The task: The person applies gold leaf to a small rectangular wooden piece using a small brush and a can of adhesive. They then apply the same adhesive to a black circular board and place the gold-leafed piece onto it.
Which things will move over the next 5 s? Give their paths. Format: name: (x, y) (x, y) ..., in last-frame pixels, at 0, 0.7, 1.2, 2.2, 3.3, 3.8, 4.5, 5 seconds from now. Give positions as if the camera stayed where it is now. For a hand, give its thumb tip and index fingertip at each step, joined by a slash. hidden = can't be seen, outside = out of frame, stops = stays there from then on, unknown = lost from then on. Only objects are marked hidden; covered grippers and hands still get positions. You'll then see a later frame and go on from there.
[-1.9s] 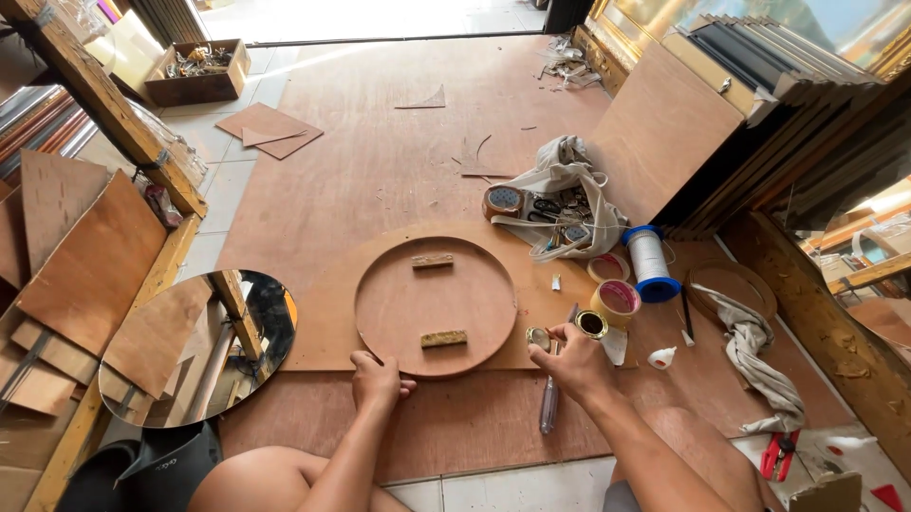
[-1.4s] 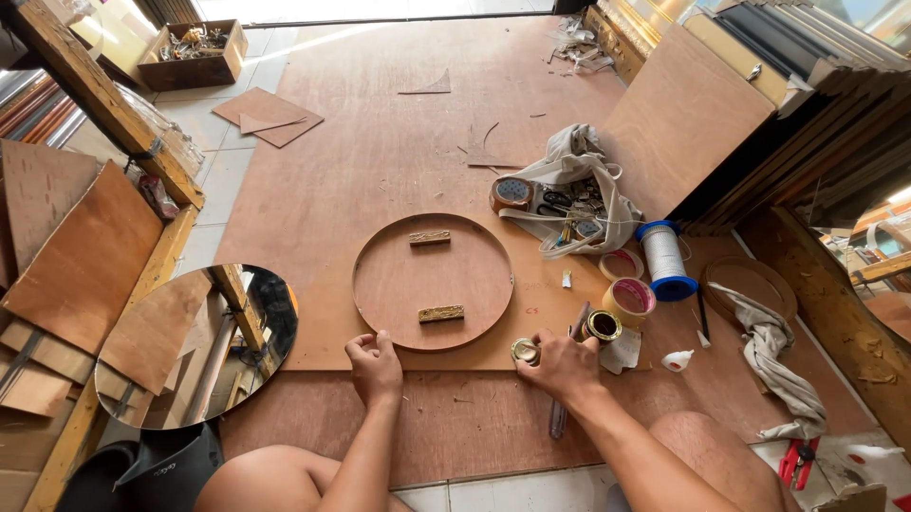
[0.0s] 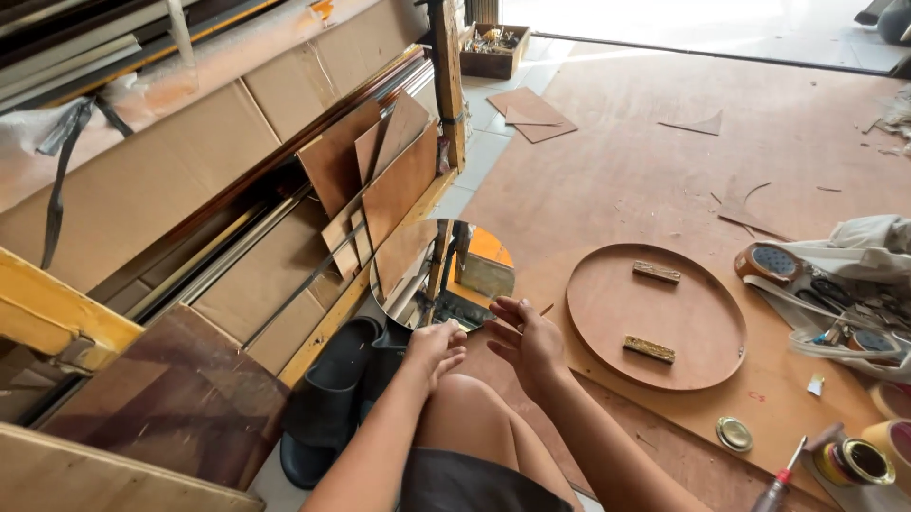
round mirror with black back: (443, 276) (443, 270) (551, 231) (691, 335) (650, 247) (712, 364) (695, 303) (705, 338)
thin wooden glue stick: (545, 310) (583, 325) (738, 285) outside (834, 404) (876, 406) outside outside
left hand: (456, 321)/(460, 328) (452, 310)/(447, 310) (492, 300)/(495, 312) (618, 355)/(553, 272) (606, 278)/(612, 264) (626, 297)/(657, 314) (637, 301)/(652, 298) (636, 303)/(668, 316)
right hand: (526, 302)/(497, 299) (562, 315)/(534, 314) (706, 269)/(672, 260) (857, 332)/(847, 310) (795, 383)/(780, 363) (864, 364)/(820, 353) outside (907, 457)/outside

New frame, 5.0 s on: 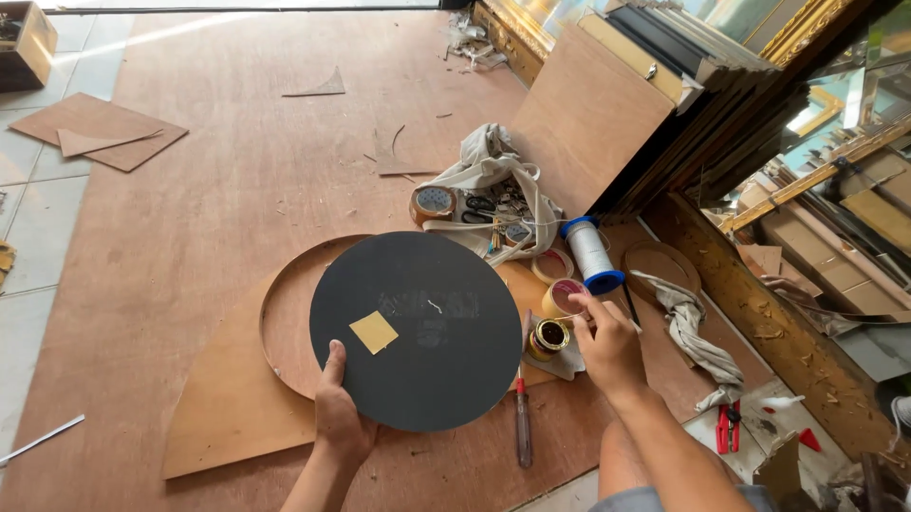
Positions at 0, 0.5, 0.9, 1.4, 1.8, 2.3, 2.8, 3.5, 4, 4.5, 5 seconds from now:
round mirror with black back: (416, 331) (417, 330) (412, 318) (407, 313) stops
thin wooden glue stick: (589, 319) (569, 328) (558, 330) (584, 322) (586, 315) (642, 275) (597, 257) (605, 207) (578, 96) (494, 336) (478, 354)
left hand: (333, 341)/(375, 327) (336, 340)/(375, 327) (344, 341)/(376, 324) (349, 343)/(379, 323) (351, 341)/(382, 322) (352, 341)/(380, 322) (353, 341)/(384, 324) (346, 338)/(377, 320) (353, 339)/(384, 324) (348, 341)/(380, 324) (345, 340)/(376, 321)
right hand: (579, 319)/(573, 297) (561, 326)/(565, 327) (566, 327)/(567, 330) (604, 322)/(606, 325) (609, 318)/(608, 320) (652, 283)/(660, 292) (624, 264)/(630, 263) (616, 229)/(620, 209) (604, 126)/(606, 101) (514, 346)/(510, 338) (501, 365)/(492, 357)

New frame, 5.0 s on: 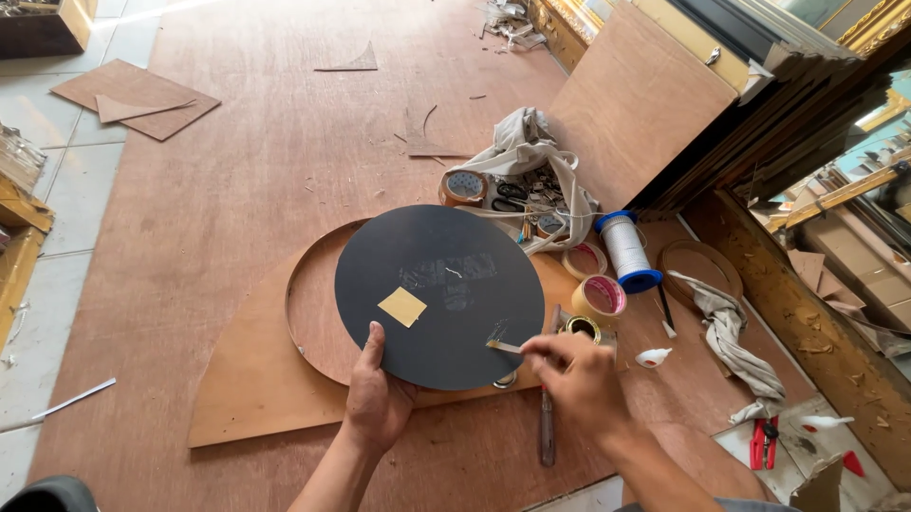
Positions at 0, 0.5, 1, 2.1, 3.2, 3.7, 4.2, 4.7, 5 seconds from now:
thin wooden glue stick: (507, 347) (526, 325) (518, 331) (597, 303) (601, 330) (583, 329) (592, 325) stops
left hand: (374, 322)/(405, 305) (370, 321)/(403, 306) (372, 321)/(405, 304) (355, 316)/(392, 300) (370, 322)/(403, 308) stops
right hand: (531, 360)/(522, 351) (545, 336)/(537, 334) (536, 342)/(530, 341) (597, 321)/(595, 330) (617, 329)/(608, 324) (585, 334)/(586, 332) (602, 325)/(600, 323) (609, 320)/(608, 317) (613, 319)/(613, 316)

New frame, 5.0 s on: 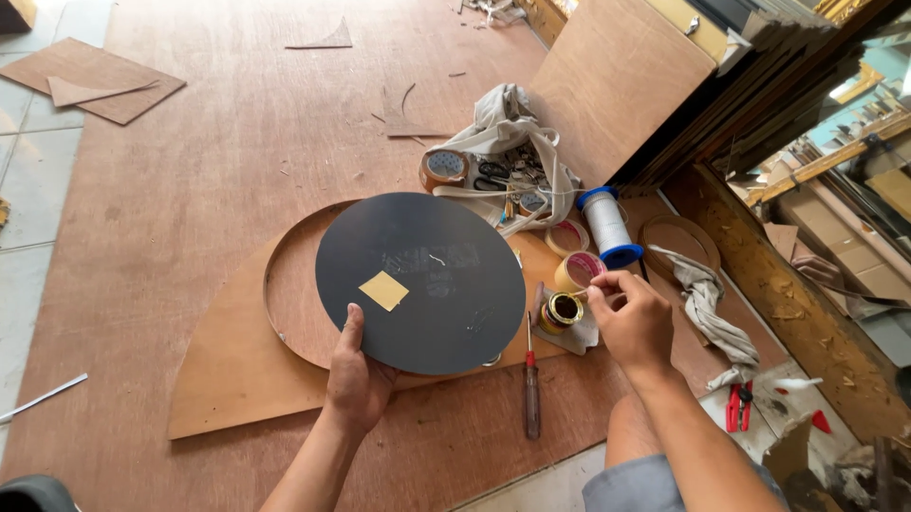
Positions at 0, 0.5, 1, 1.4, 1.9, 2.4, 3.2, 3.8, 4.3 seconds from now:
thin wooden glue stick: (579, 294) (596, 284) (572, 304) (607, 285) (610, 281) (650, 241) (611, 253) (497, 299) (477, 326)
right hand: (594, 290)/(594, 288) (616, 291)/(617, 287) (576, 300)/(576, 297) (627, 285)/(629, 285) (628, 283)/(631, 282) (662, 252)/(667, 259) (620, 253)/(626, 252) (514, 306)/(519, 314) (490, 337)/(498, 342)

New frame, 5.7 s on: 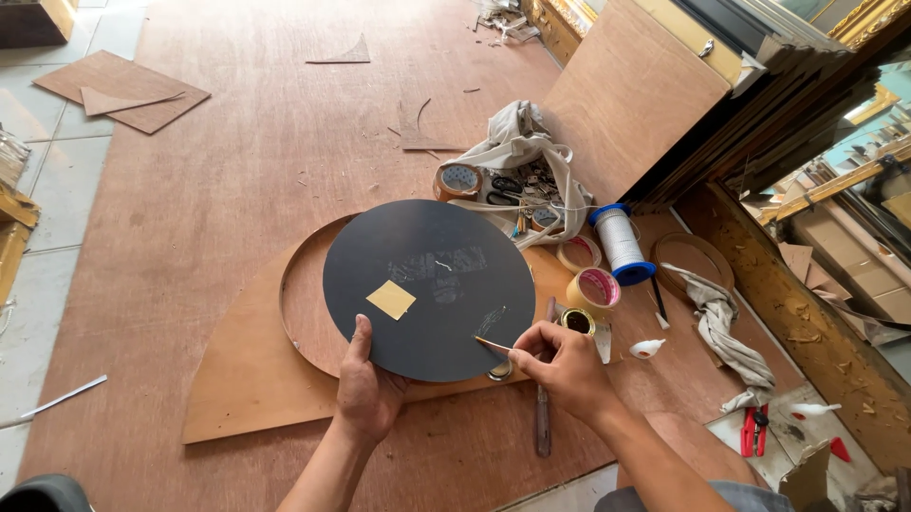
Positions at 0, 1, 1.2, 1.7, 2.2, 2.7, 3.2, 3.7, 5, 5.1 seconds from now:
thin wooden glue stick: (494, 344) (500, 339) (517, 316) (495, 344) (588, 317) (598, 306) (611, 304) (646, 274) (725, 217) (726, 216)
left hand: (358, 315)/(394, 300) (359, 315)/(392, 300) (362, 316)/(397, 301) (363, 314)/(397, 299) (361, 316)/(394, 301) (360, 313)/(394, 298) (363, 314)/(394, 299) (368, 315)/(400, 300) (376, 316)/(406, 300) (376, 316)/(406, 300)
right hand: (511, 354)/(517, 358) (515, 351)/(520, 357) (532, 325)/(536, 332) (509, 351)/(515, 357) (603, 311)/(596, 304) (617, 305)/(607, 296) (635, 303)/(626, 295) (665, 287)/(661, 282) (745, 242)/(746, 231) (743, 242)/(746, 232)

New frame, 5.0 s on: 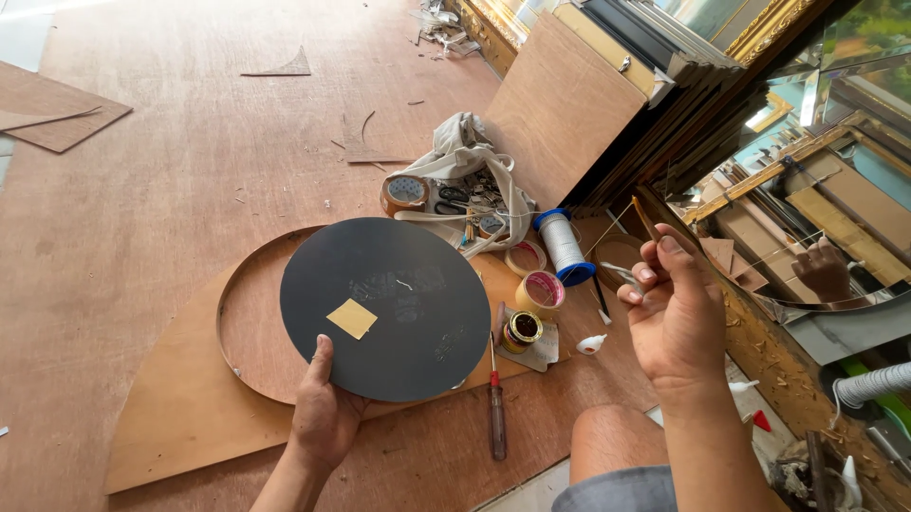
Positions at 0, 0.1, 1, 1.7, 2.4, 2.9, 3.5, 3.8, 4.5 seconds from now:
round mirror with black back: (386, 310) (385, 311) (388, 312) (377, 309) (374, 303) (370, 300) (374, 303) (380, 306) (396, 312)
thin wooden glue stick: (645, 219) (645, 218) (674, 181) (466, 315) (459, 343) (452, 345) (449, 345) (454, 352) (459, 376)
left hand: (321, 335)/(352, 316) (320, 334)/(353, 315) (324, 336)/(356, 317) (310, 336)/(345, 316) (304, 334)/(342, 316) (299, 334)/(340, 315) (302, 335)/(342, 318) stops
right hand: (663, 241)/(664, 231) (661, 242)/(663, 232) (691, 214)/(692, 202) (490, 326)/(483, 319) (482, 346)/(486, 318) (472, 349)/(488, 328) (514, 282)/(472, 284) (533, 262)/(480, 254) (565, 266)/(509, 280)

